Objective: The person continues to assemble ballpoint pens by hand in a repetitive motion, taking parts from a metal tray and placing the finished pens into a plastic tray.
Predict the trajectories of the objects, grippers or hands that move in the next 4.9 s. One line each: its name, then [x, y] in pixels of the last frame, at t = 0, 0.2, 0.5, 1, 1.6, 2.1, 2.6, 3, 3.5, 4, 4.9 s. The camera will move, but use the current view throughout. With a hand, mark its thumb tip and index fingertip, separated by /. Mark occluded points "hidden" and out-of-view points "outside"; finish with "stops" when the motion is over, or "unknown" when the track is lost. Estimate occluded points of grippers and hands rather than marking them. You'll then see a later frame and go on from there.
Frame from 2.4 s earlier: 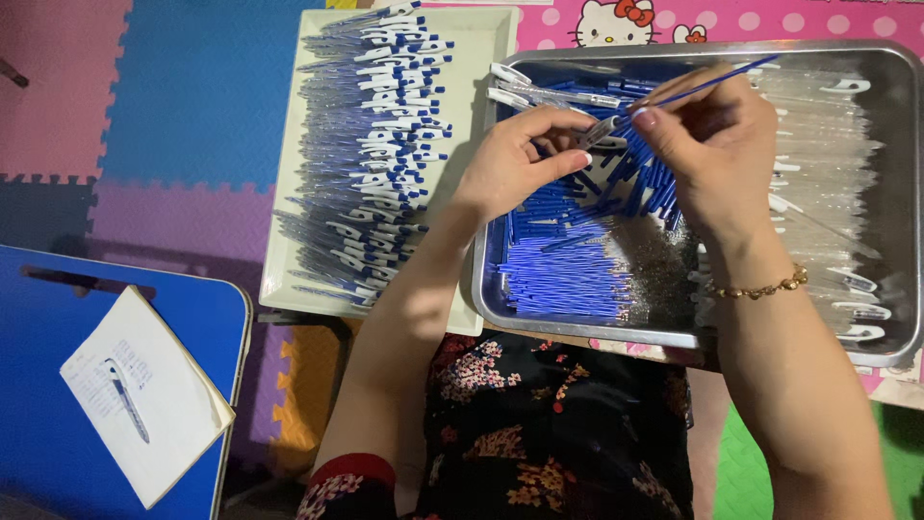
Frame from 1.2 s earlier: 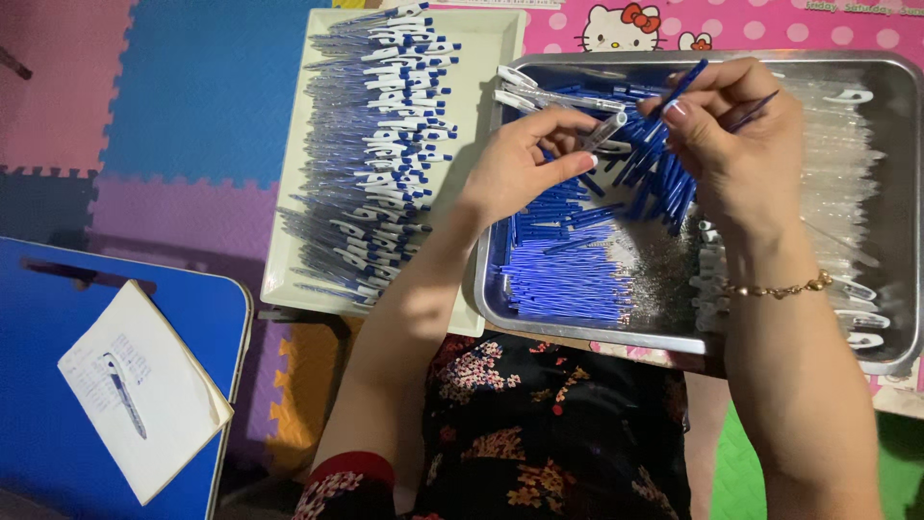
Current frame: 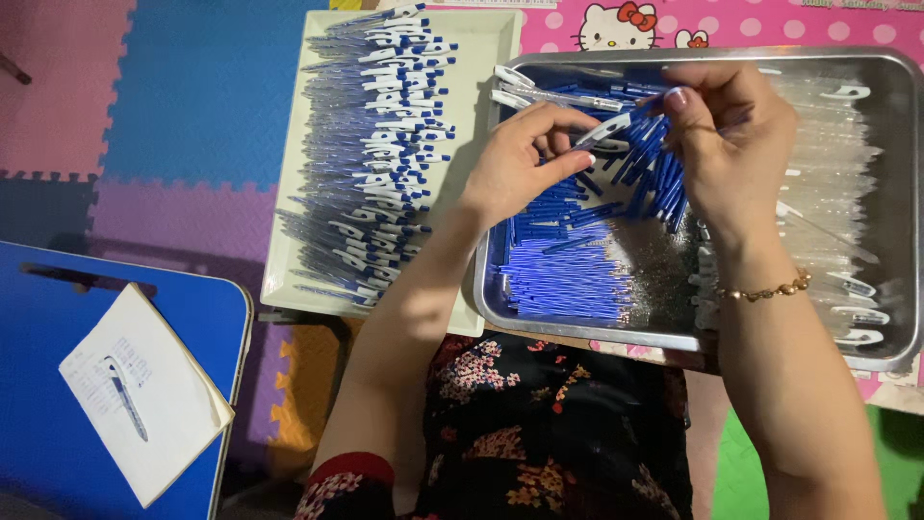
clear pen barrel with white clip: [586, 140] [586, 144] [585, 148] [585, 150] [603, 127] [612, 122] stops
thin blue ink refill: [729, 114] [725, 114] [723, 110] [724, 112] [754, 103] [768, 99] stops
blue plastic pen plunger: [650, 107] [644, 110] [641, 117] [640, 118] [672, 93] [681, 90] [681, 90] [676, 94] [677, 96] [679, 89] [680, 98]
right hand: [674, 86]/[673, 80] [658, 92]/[660, 95] [651, 94]/[660, 111] [649, 104]/[642, 97] [679, 78]/[688, 94] [685, 82]/[685, 86] [686, 81]/[693, 100] [682, 83]/[699, 105] stops

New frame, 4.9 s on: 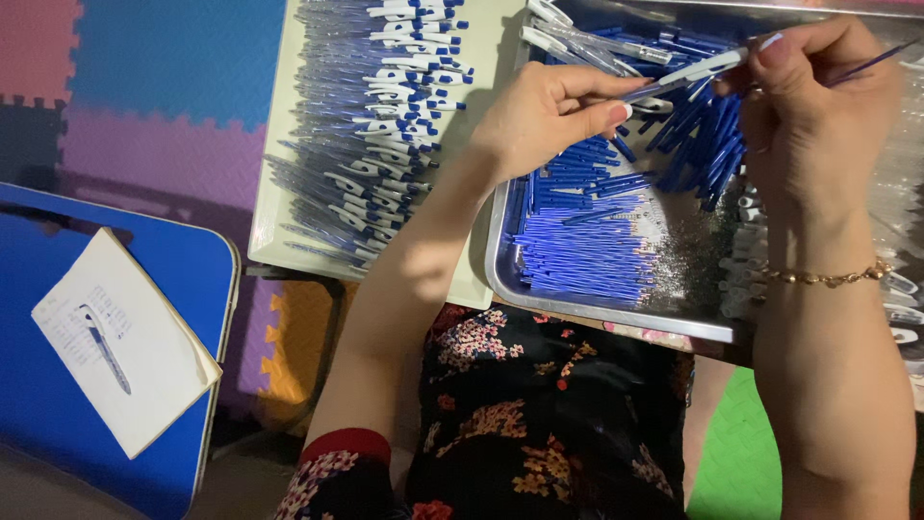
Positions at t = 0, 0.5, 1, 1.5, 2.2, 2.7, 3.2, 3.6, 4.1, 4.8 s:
thin blue ink refill: [868, 64] [869, 65] [869, 64] [873, 67] [861, 77] [856, 81] [854, 82] [851, 82] [846, 83] hidden
right hand: [760, 41]/[773, 57] [755, 43]/[761, 55] [763, 39]/[774, 64] [773, 30]/[778, 52] [759, 45]/[767, 67] [762, 55]/[753, 55] [763, 54]/[758, 46] [758, 55]/[766, 68] [761, 56]/[766, 77] [765, 55]/[766, 61]

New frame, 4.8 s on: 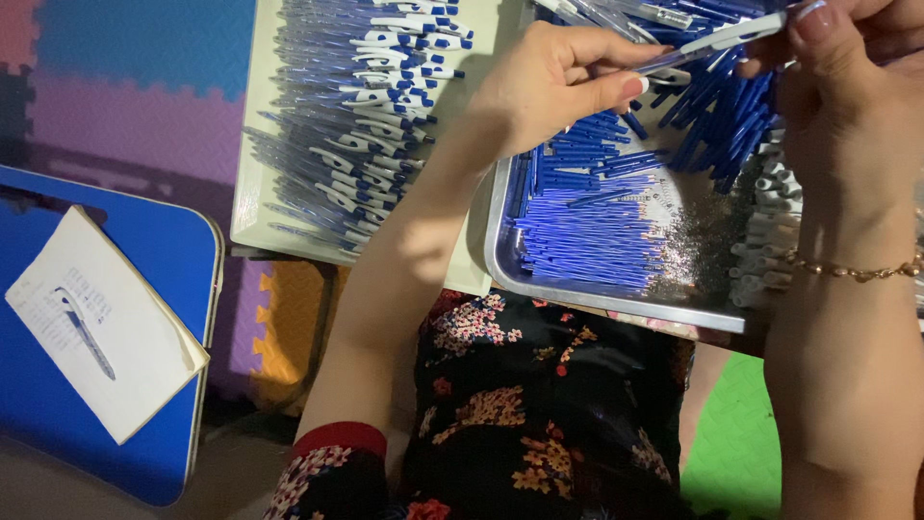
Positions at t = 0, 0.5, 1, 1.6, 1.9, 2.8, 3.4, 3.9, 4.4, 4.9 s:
clear pen barrel with white clip: [686, 51] [684, 54] [673, 68] [653, 56] outside hidden hidden hidden hidden hidden
clear pen barrel with white clip: [632, 9] [632, 9] [632, 9] [632, 9] [632, 9] [632, 9] [632, 9] [632, 9] [635, 8] outside
thin blue ink refill: hidden hidden [865, 59] [868, 46] [870, 40] [685, 94] [681, 94] [677, 138] [817, 42] hidden
thin blue ink refill: hidden hidden hidden hidden hidden hidden hidden [611, 163] outside [680, 147]
blue plastic pen plunger: [793, 14] [788, 21] [745, 33] [748, 28] hidden hidden hidden hidden hidden hidden
left hand: [639, 84]/[663, 53] [640, 90]/[659, 58] [654, 86]/[671, 69] [643, 70]/[657, 52] outside [476, 65]/[488, 26] [594, 244]/[578, 239] [605, 154]/[603, 154] [649, 23]/outside [623, 22]/outside
right hand: [807, 18]/[806, 25] [797, 20]/[795, 37] [749, 28]/[760, 36] [770, 19]/[764, 21] outside/[782, 11] [644, 110]/[654, 107] [635, 123]/[657, 110] [624, 170]/[610, 159] [757, 23]/[774, 50] [691, 187]/[693, 181]

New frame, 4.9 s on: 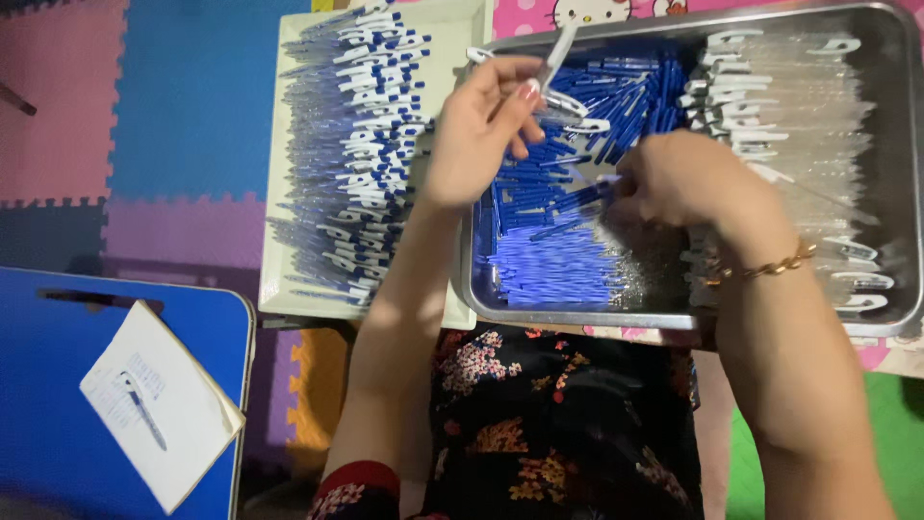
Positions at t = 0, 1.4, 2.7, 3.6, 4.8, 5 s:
clear pen barrel with white clip: [543, 78] [562, 142] [568, 141] [541, 114] [515, 109] [519, 110]
thin blue ink refill: hidden [682, 104] [702, 109] hidden hidden hidden
thin blue ink refill: [609, 179] [650, 70] [673, 70] hidden hidden hidden
left hand: [528, 97]/[542, 72] [551, 149]/[565, 134] [551, 149]/[567, 133] [524, 120]/[539, 100] [552, 134]/[559, 121] [554, 132]/[561, 122]
right hand: [624, 210]/[628, 205] [598, 114]/[608, 112] [614, 93]/[620, 81] [577, 193]/[583, 178] [567, 129]/[587, 108] [575, 114]/[588, 116]

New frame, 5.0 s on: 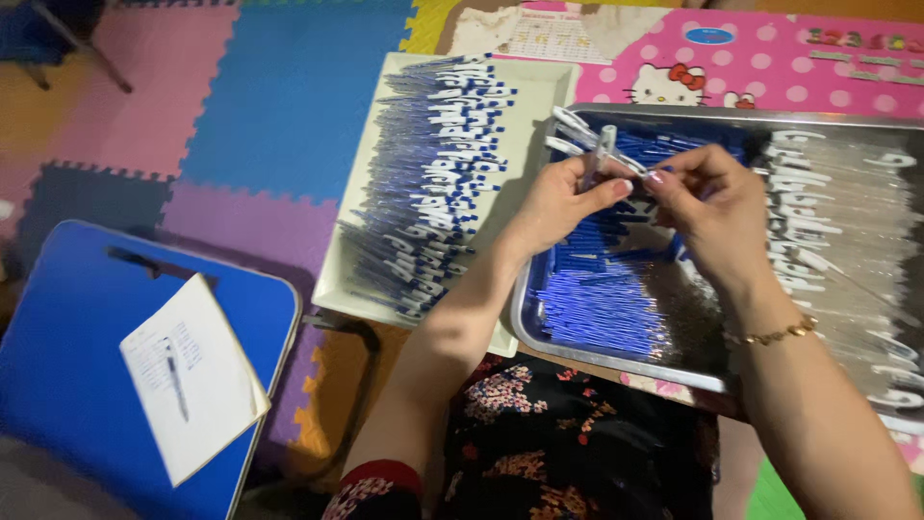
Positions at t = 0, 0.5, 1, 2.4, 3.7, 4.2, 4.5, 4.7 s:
clear pen barrel with white clip: [596, 162] [597, 167] [638, 179] [629, 192] [628, 196] stops
thin blue ink refill: hidden hidden [794, 176] hidden [762, 168] [763, 171] [769, 172] [771, 170]
blue plastic pen plunger: [664, 172] [686, 153] [719, 142] [680, 165] [682, 169] stops
left hand: [626, 186]/[633, 178] [626, 179]/[634, 166] [627, 185]/[644, 174] [624, 183]/[645, 183] [624, 200]/[650, 184] stops
right hand: [650, 174]/[661, 177] [679, 152]/[689, 141] [732, 137]/[757, 135] [682, 154]/[702, 157] [682, 162]/[685, 162] [684, 164]/[683, 161] [686, 166]/[697, 169] [685, 172]/[698, 175]

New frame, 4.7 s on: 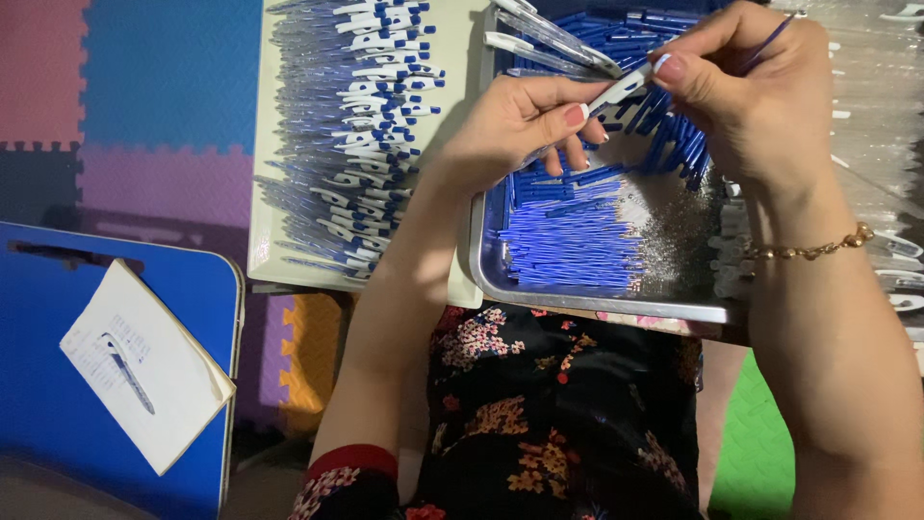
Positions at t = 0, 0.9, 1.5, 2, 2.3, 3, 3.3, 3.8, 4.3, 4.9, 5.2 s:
clear pen barrel with white clip: hidden hidden [573, 80] [573, 80] [573, 80] [619, 73] [603, 91] [605, 106] [605, 106] [603, 109] [602, 97]
thin blue ink refill: [767, 43] [764, 32] [732, 42] [615, 134] [612, 142] [631, 149] [641, 152] [672, 49] [661, 56] [627, 75] hidden
left hand: [583, 115]/[615, 88] [579, 103]/[604, 71] [330, 114]/[317, 62] [337, 115]/[325, 62] [429, 109]/[433, 69] [615, 82]/[614, 68] [595, 111]/[593, 89] [597, 121]/[596, 105] [596, 121]/[597, 106] [596, 123]/[597, 107] [592, 116]/[591, 97]
right hand: [656, 61]/[672, 62] [694, 21]/[677, 37] [670, 17]/[679, 54] [595, 157]/[606, 152] [597, 172]/[605, 146] [628, 203]/[644, 186] [641, 197]/[647, 194] [660, 48]/[693, 37] [660, 49]/[686, 44] [646, 66]/[660, 62] [658, 54]/[662, 40]

